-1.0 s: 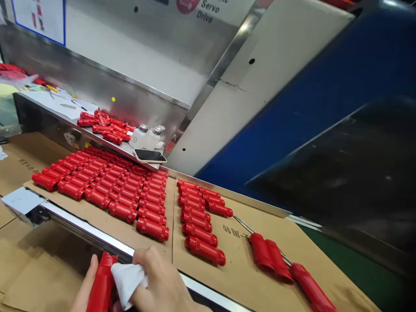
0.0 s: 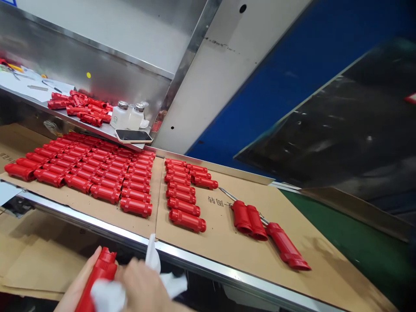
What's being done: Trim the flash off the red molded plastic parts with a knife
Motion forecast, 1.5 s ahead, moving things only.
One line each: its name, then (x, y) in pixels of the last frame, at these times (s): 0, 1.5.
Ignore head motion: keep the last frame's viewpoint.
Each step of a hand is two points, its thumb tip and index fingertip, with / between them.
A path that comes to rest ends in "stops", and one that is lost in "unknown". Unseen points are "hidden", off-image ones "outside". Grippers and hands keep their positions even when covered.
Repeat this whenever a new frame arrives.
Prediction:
white wiping cloth: (133, 286) outside
red molded plastic part: (98, 281) outside
left hand: (112, 250)/(106, 279) outside

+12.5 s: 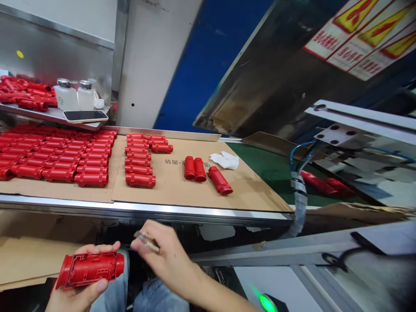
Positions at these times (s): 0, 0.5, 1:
red molded plastic part: hidden (146, 178) (174, 154)
utility knife: (148, 242) (218, 242) (299, 243)
right hand: (133, 240)/(141, 250) (195, 235)/(193, 239) (267, 224)/(258, 236)

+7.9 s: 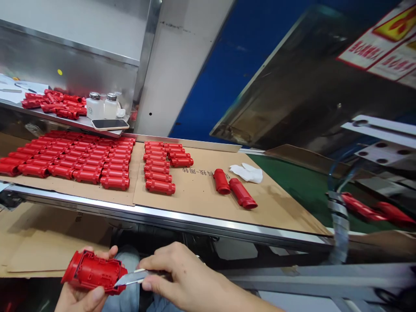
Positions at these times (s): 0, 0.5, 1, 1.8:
utility knife: (144, 276) (144, 267) (134, 281) (135, 270)
right hand: (144, 285)/(144, 290) (125, 275)/(129, 286) (138, 276)/(131, 279) (135, 262)/(128, 265)

